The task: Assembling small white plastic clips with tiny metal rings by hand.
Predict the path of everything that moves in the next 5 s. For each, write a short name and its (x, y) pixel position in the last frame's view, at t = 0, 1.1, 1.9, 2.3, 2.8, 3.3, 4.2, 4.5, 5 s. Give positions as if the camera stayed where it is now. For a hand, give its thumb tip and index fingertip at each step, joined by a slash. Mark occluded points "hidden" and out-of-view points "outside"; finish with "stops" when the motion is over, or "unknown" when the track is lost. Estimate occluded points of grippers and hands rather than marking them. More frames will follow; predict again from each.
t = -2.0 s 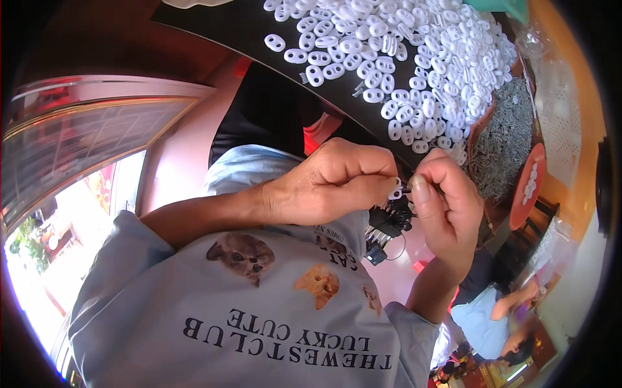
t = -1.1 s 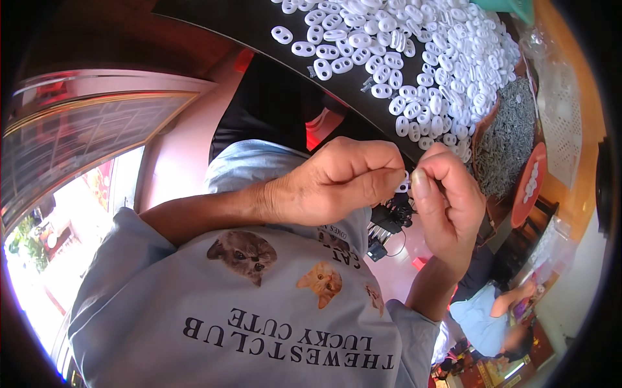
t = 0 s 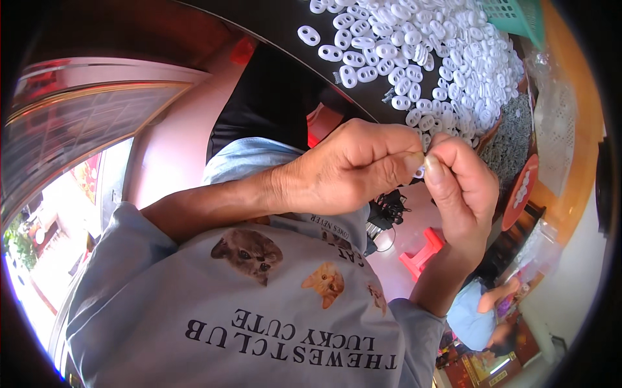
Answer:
white plastic clip insert: (420, 170) (419, 142) (437, 126) (429, 118) (439, 113) (436, 134) (426, 156) (426, 158) (429, 164)
tiny metal spring: hidden hidden hidden (441, 117) (451, 109) (448, 133) (433, 155) hidden hidden
white oval two-hole clip shell: hidden (445, 94) (443, 78) (468, 105) (466, 126) (463, 148) (444, 154) (438, 155) (439, 160)
left hand: (419, 162)/(408, 179) (415, 138)/(404, 161) (433, 125)/(422, 136) (421, 114)/(419, 137) (427, 102)/(428, 132) (426, 124)/(425, 149) (421, 152)/(408, 170) (423, 153)/(409, 170) (427, 160)/(411, 175)
right hand: (426, 159)/(430, 168) (457, 96)/(456, 88) (447, 84)/(456, 78) (474, 104)/(475, 98) (442, 128)/(440, 104) (469, 136)/(456, 137) (450, 144)/(444, 145) (441, 143)/(438, 146) (446, 149)/(439, 152)

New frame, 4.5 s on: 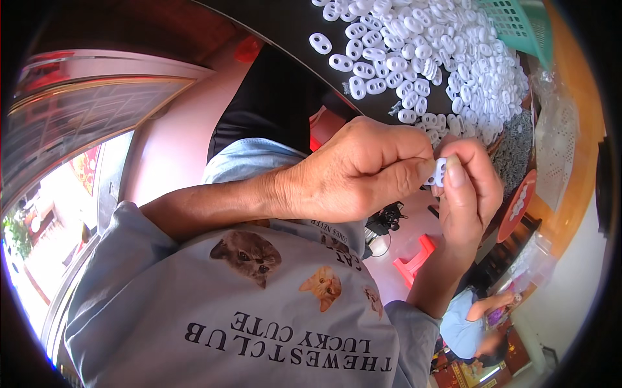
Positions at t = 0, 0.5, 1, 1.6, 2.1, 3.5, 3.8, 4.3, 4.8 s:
white plastic clip insert: (431, 176) (433, 181) (429, 172) (422, 188) (413, 189) (408, 186) (410, 186) hidden hidden
white oval two-hole clip shell: (441, 172) (442, 176) (440, 168) (430, 184) (421, 184) (415, 184) (417, 185) (423, 189) (419, 191)
left hand: (428, 170)/(412, 185) (432, 177)/(415, 191) (425, 165)/(418, 185) (424, 170)/(406, 190) (417, 173)/(402, 191) (410, 174)/(389, 188) (413, 171)/(390, 188) (418, 179)/(401, 200) (407, 196)/(401, 207)
right hand: (446, 160)/(442, 162) (450, 166)/(443, 168) (405, 174)/(439, 150) (411, 185)/(430, 161) (401, 185)/(422, 173) (395, 183)/(421, 172) (398, 186)/(423, 172) (391, 189)/(422, 177) (384, 200)/(417, 199)

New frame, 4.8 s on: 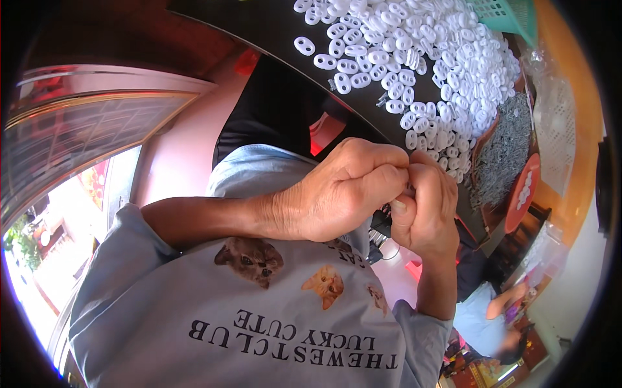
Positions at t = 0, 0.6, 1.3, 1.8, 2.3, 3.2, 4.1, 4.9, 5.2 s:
white oval two-hole clip shell: (410, 175) (407, 179) (448, 202) hidden hidden hidden hidden hidden hidden
left hand: (398, 180)/(394, 193) (401, 163)/(383, 189) (442, 195)/(425, 204) (480, 169)/(485, 166) (472, 175)/(473, 169) (467, 172)/(469, 166) (468, 167)/(467, 163) stops
right hand: (376, 187)/(410, 184) (376, 183)/(409, 177) (453, 200)/(454, 196) (486, 169)/(489, 169) (480, 179)/(485, 179) (477, 184)/(485, 177) stops

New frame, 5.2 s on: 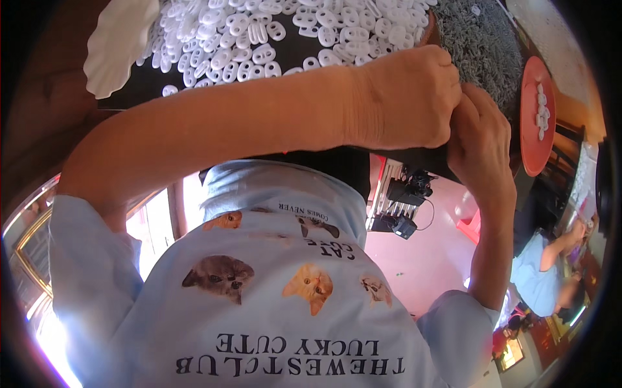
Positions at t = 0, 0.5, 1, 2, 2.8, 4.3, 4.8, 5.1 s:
white oval two-hole clip shell: hidden hidden (487, 102) (473, 114) (510, 145) hidden hidden hidden
left hand: (421, 112)/(420, 105) (429, 97)/(434, 89) (483, 106)/(471, 114) (478, 99)/(465, 124) (464, 124)/(456, 143) (330, 214)/(317, 215) (328, 165)/(320, 159) (325, 141)/(318, 135)
right hand: (454, 120)/(456, 109) (467, 107)/(470, 104) (493, 110)/(484, 116) (486, 119)/(486, 117) (487, 148)/(512, 134) (327, 27)/(318, 14) (324, 9)/(324, 3) (324, 27)/(331, 21)

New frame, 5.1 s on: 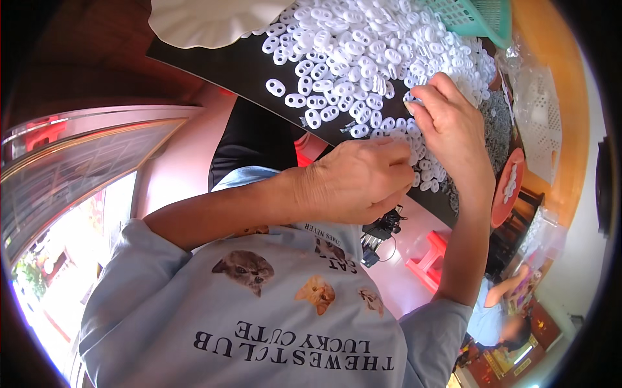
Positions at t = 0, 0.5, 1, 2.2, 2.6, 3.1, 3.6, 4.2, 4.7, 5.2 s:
white plastic clip insert: (410, 97) (419, 94) hidden (415, 202) (418, 203) (412, 205) (409, 199) (409, 191) stops
left hand: (396, 186)/(395, 180) (395, 196)/(404, 188) (393, 173)/(394, 167) (414, 214)/(394, 220) (414, 207)/(406, 206) (408, 207)/(399, 211) (402, 203)/(396, 209) (405, 194)/(402, 201) (400, 191)/(398, 202) unknown
right hand: (417, 103)/(423, 101) (427, 96)/(432, 97) (419, 166)/(419, 163) (409, 219)/(422, 218) (416, 211)/(424, 211) (478, 151)/(483, 151) (489, 152)/(491, 157) (493, 150)/(493, 151) (478, 139)/(481, 136) (484, 148)/(486, 144)

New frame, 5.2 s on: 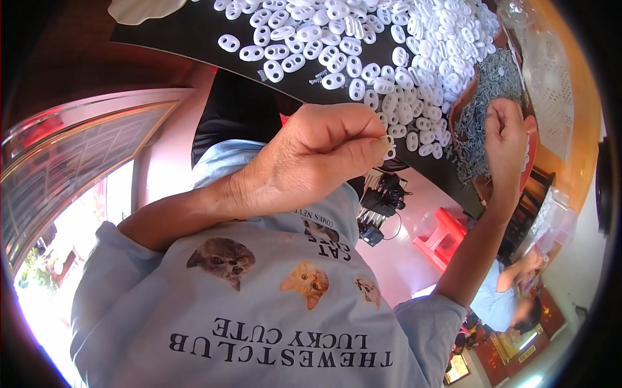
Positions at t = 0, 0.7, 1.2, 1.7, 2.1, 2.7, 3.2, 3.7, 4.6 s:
white plastic clip insert: (398, 152) (399, 153) (399, 148) (396, 134) (388, 130) (378, 125) (376, 126) (369, 131) (369, 113)
tiny metal spring: hidden hidden hidden (410, 132) (402, 127) (394, 123) (389, 125) hidden hidden
right hand: (493, 109)/(495, 105) (487, 102)/(492, 104) (493, 106)/(495, 110) (423, 133)/(434, 129) (413, 128)/(420, 122) (403, 116)/(410, 113) (396, 117)/(403, 114) (380, 122)/(386, 124) (410, 33)/(404, 15)

